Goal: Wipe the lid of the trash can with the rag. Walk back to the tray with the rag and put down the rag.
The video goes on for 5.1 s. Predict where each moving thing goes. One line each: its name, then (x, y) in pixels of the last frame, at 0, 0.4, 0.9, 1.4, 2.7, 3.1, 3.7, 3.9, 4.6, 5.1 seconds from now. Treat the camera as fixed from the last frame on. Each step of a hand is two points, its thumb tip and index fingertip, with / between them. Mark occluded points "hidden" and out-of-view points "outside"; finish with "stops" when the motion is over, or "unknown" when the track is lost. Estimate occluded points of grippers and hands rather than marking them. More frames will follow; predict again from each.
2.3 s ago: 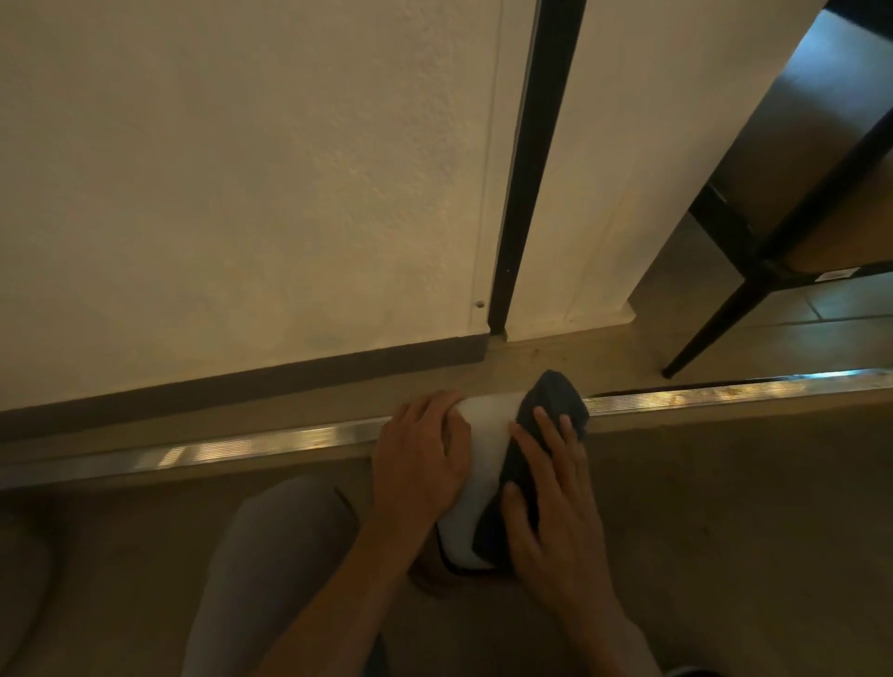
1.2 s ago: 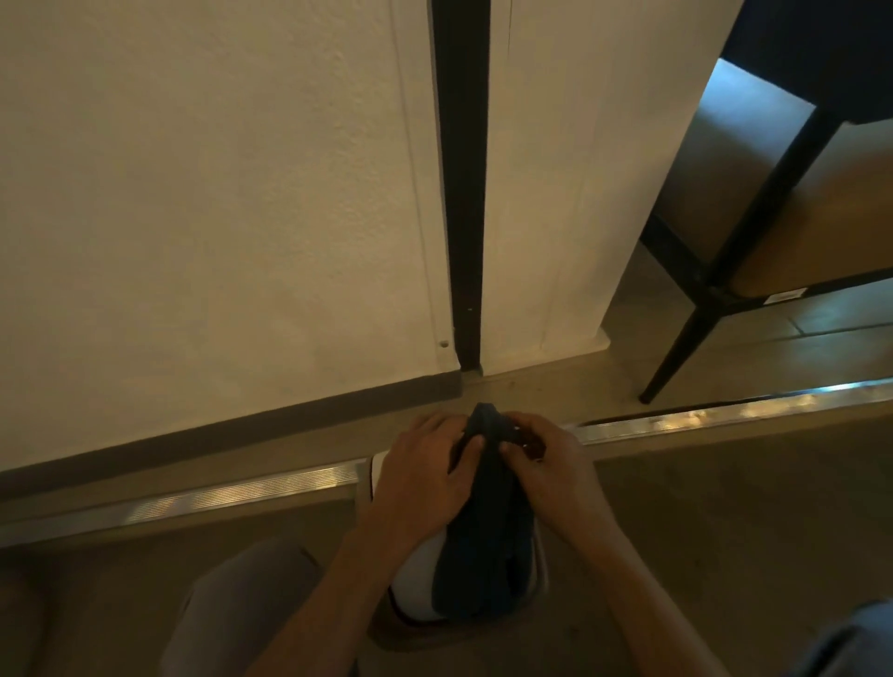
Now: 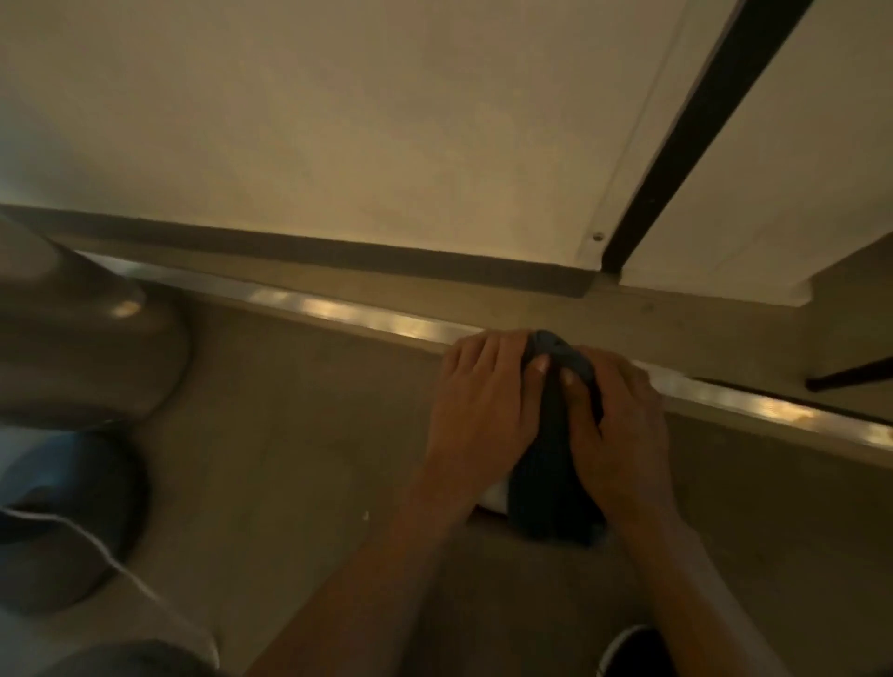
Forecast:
dark blue rag: (554, 444) (557, 433) (623, 483) hidden hidden hidden hidden hidden hidden hidden
left hand: (534, 359)/(523, 336) (538, 354)/(532, 351) (601, 453)/(594, 414) unknown
right hand: (556, 381)/(576, 360) (579, 372)/(580, 362) (656, 490)/(640, 432) unknown

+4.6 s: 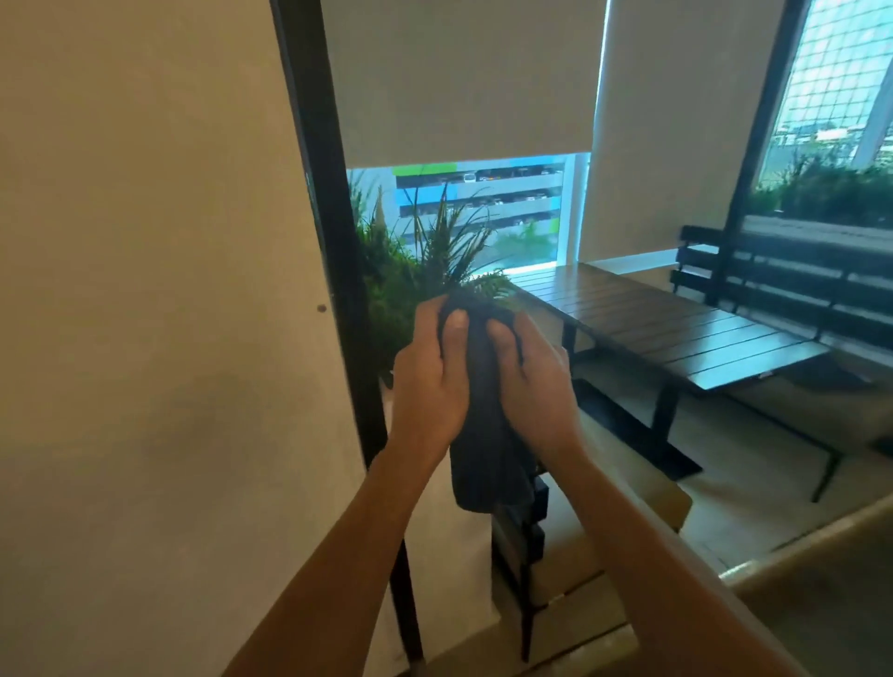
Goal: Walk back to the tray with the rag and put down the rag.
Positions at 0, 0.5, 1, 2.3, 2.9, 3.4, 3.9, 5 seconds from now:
dark blue rag: (484, 405) (735, 594) outside outside outside outside outside outside
left hand: (455, 311)/(460, 299) (706, 494)/(695, 483) outside outside outside outside outside outside
right hand: (499, 324)/(485, 333) (747, 511)/(720, 511) outside outside outside outside outside outside

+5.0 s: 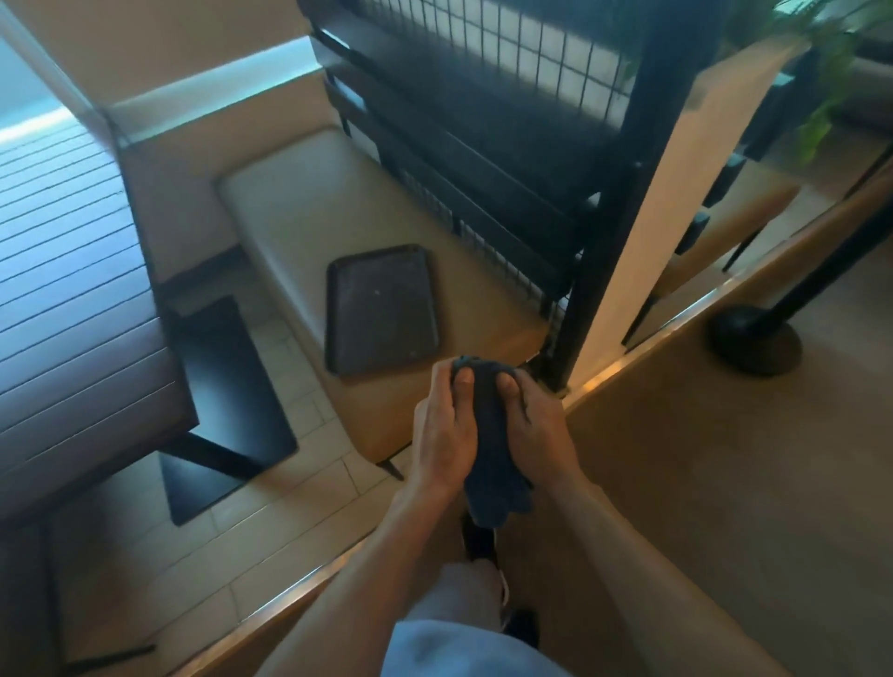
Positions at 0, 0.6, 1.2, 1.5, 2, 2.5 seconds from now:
dark blue rag: (491, 442) (431, 305) (404, 265) (395, 263) (382, 299) (386, 319)
left hand: (463, 370)/(474, 372) (398, 256)/(406, 258) (370, 228)/(375, 230) (364, 228)/(368, 233) (361, 273)/(363, 278) (368, 293)/(370, 297)
right hand: (504, 374)/(485, 380) (432, 257)/(422, 270) (399, 228)/(392, 244) (389, 231)/(385, 245) (379, 274)/(380, 285) (383, 293)/(386, 301)

